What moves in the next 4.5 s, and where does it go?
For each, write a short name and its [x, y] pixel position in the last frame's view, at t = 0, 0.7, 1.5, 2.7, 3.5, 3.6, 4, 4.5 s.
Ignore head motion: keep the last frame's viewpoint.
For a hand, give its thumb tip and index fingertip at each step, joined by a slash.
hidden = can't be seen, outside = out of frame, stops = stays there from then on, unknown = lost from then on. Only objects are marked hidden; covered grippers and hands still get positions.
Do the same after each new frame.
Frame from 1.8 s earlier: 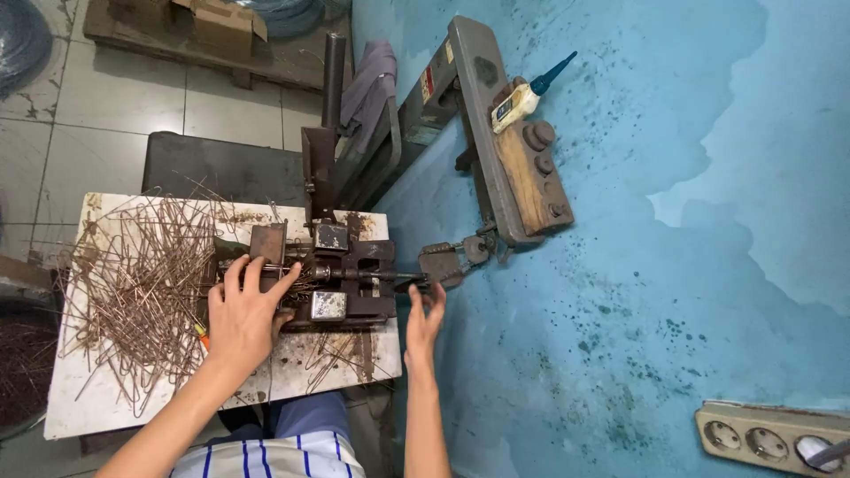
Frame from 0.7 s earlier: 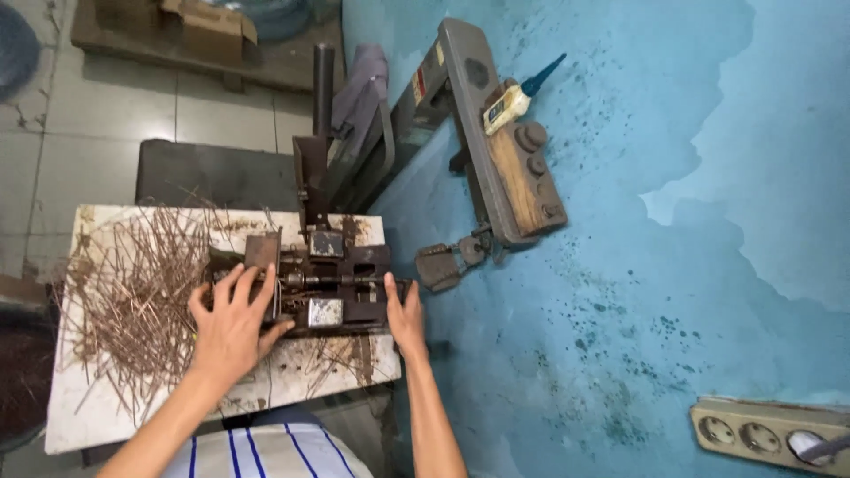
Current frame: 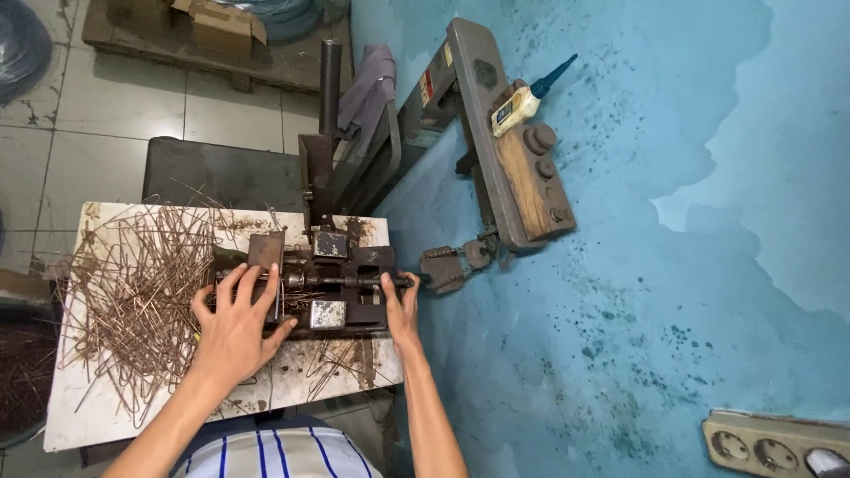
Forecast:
hinged metal clamp lever with black handle: [325, 138] [325, 138] [347, 286] [335, 310] stops
metal crank handle with shaft: [405, 284] [407, 290] [411, 294] [403, 318] [419, 241] [410, 243] [404, 320] [437, 265]
left hand: [291, 324]/[277, 273] [286, 252]/[257, 230] [337, 300]/[343, 250] [357, 403]/[348, 396] [355, 402]/[350, 396] [355, 402]/[350, 398] [348, 410]/[343, 401] [354, 406]/[349, 398]
right hand: [384, 272]/[399, 273] [378, 280]/[396, 285] [374, 281]/[393, 287] [401, 366]/[421, 360] [440, 210]/[435, 195] [426, 218]/[427, 198] [409, 358]/[411, 356] [471, 234]/[472, 252]

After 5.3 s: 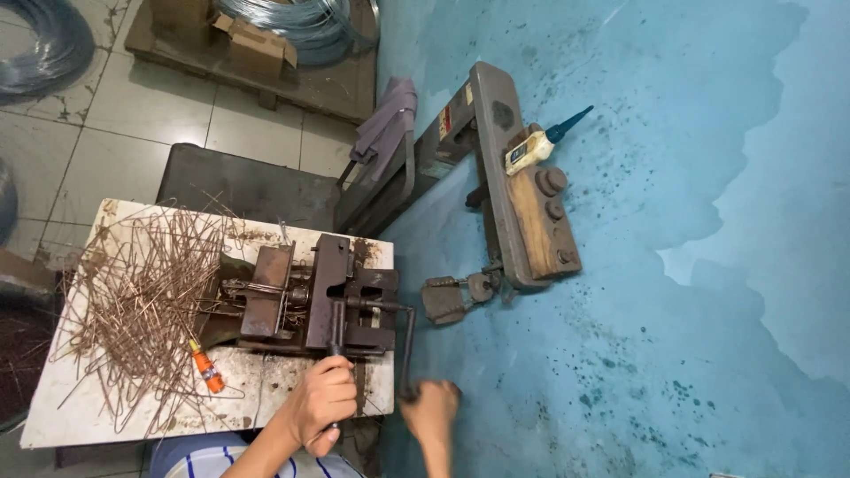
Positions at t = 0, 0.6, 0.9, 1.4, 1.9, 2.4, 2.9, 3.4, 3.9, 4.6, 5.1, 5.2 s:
hinged metal clamp lever with black handle: [337, 328] [341, 331] [340, 326] [339, 331] [342, 328] [340, 329] [339, 331] [340, 331] [343, 335] [344, 329] [357, 192] [357, 183]
metal crank handle with shaft: [408, 351] [420, 271] [410, 306] [437, 332] [427, 268] [407, 304] [430, 342] [432, 270] [407, 322] stops
left hand: [340, 430]/[341, 420] [348, 431]/[344, 421] [347, 426]/[344, 416] [347, 430]/[342, 423] [352, 424]/[347, 419] [350, 427]/[344, 420] [347, 431]/[342, 422] [351, 429]/[345, 420] [339, 410]/[353, 358] [322, 340]/[335, 291] [350, 184]/[341, 197] [348, 180]/[340, 195]
right hand: [400, 399]/[409, 400] [427, 246]/[436, 224] [400, 301]/[400, 288] [448, 362]/[477, 324] [448, 235]/[453, 222] [404, 291]/[408, 281] [441, 385]/[449, 346] [449, 244]/[452, 229] [383, 354]/[385, 344] [378, 348]/[392, 331] [380, 349]/[391, 337] [380, 350]/[391, 339]

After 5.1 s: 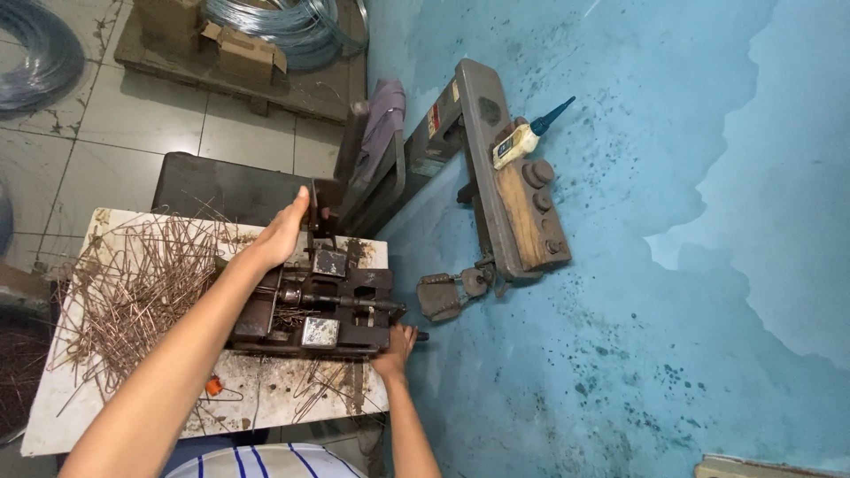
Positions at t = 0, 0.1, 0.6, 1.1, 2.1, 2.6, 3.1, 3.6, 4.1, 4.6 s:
hinged metal clamp lever with black handle: [337, 187] [336, 178] [331, 164] stops
left hand: [326, 179]/[322, 193] [324, 174]/[321, 191] [304, 173]/[303, 194] [295, 256]/[286, 258] [291, 251]/[281, 253] [193, 240]/[188, 237] [165, 300]/[156, 278] [127, 306]/[133, 289] [157, 296]/[162, 275] [95, 363]/[80, 346]
right hand: [372, 346]/[383, 333] [372, 347]/[383, 336] [395, 312]/[391, 298] [395, 285]/[392, 291] [417, 295]/[407, 300] stops

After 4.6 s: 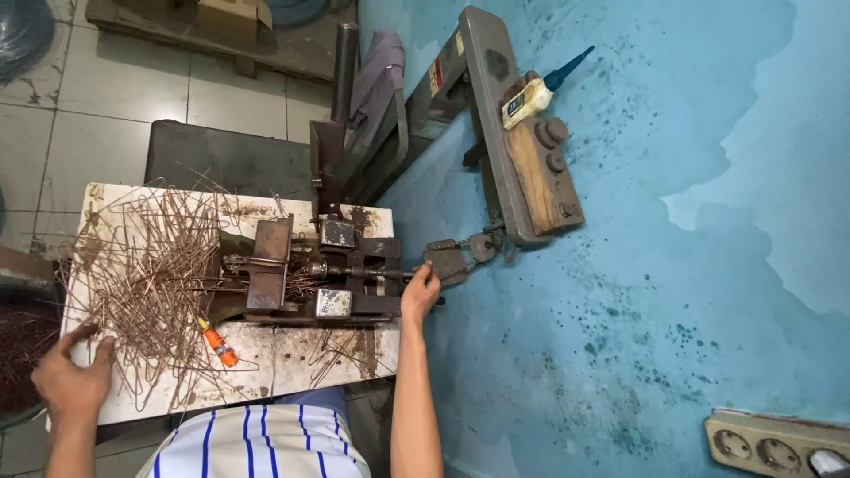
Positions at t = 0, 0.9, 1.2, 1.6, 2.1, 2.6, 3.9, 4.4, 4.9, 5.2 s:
thin bent copper wire: hidden hidden [97, 290] [155, 288] [254, 285] [282, 282] [281, 279] [275, 273] stops
left hand: [111, 342]/[94, 326] [98, 296]/[75, 279] [105, 299]/[95, 280] [31, 267]/[63, 302] [219, 273]/[214, 260] [252, 273]/[238, 268] [244, 270]/[234, 268] [154, 306]/[150, 295] [152, 316]/[144, 287] [130, 325]/[129, 297]
right hand: [430, 265]/[413, 272] [430, 265]/[411, 273] [429, 265]/[411, 273] [429, 266]/[411, 273] [331, 286]/[340, 266] [312, 297]/[313, 282] [315, 292]/[311, 282] [306, 288]/[305, 284] stops

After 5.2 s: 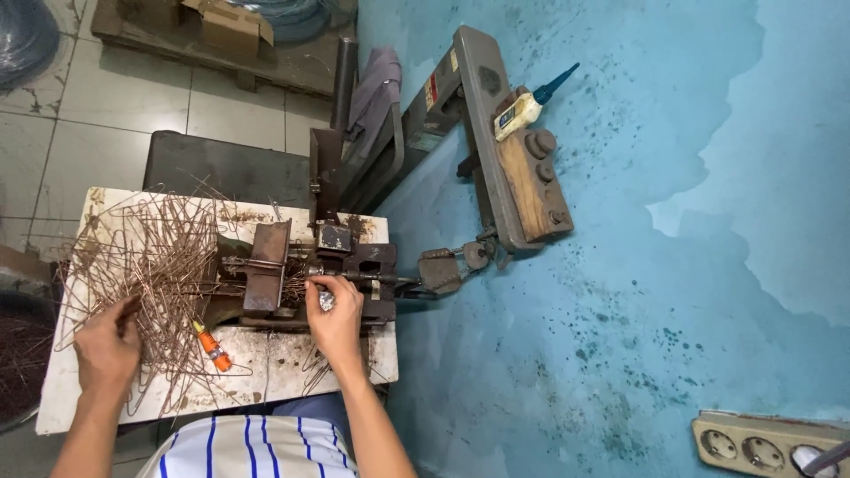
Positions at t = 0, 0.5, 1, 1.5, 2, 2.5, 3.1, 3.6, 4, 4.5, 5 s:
thin bent copper wire: hidden hidden hidden hidden hidden hidden hidden hidden [77, 199] [270, 250] [275, 262]
left hand: [130, 324]/[129, 296] [89, 306]/[90, 267] [160, 287]/[164, 263] [155, 280]/[159, 268] [174, 282]/[181, 269] [131, 258]/[124, 246] [143, 262]/[134, 228] [137, 243]/[134, 235] [100, 202]/[62, 177] [261, 251]/[248, 217] [239, 276]/[228, 253]
right hand: [308, 284]/[307, 281] [310, 285]/[308, 281] [310, 284]/[311, 280] [310, 283]/[311, 278] [312, 283]/[310, 280] [312, 283]/[312, 279] [311, 282]/[311, 277] [311, 284]/[311, 280] [308, 283]/[309, 280] [301, 266]/[297, 258] [313, 273]/[312, 274]

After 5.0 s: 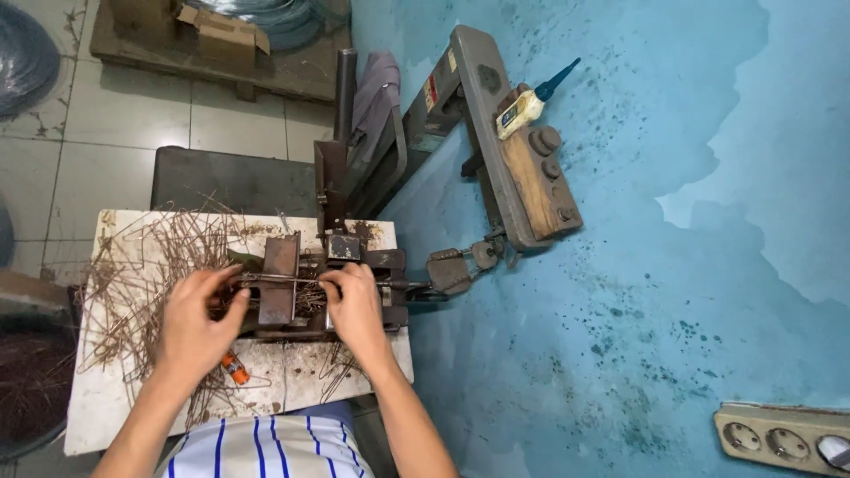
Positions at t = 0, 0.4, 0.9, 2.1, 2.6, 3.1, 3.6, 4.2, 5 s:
left hand: [248, 294]/[236, 272] [278, 319]/[291, 281] [275, 313]/[289, 283] [302, 327]/[287, 275] [271, 330]/[289, 271] [279, 318]/[301, 285] [290, 328]/[300, 285] [299, 332]/[302, 290] [313, 335]/[296, 260]
right hand: [321, 286]/[320, 287] [324, 283]/[322, 282] [306, 289]/[323, 291] [319, 329]/[325, 324] [404, 271]/[434, 264] [396, 273]/[417, 268] [395, 273]/[417, 268] [416, 273]/[436, 278] [399, 272]/[420, 278]

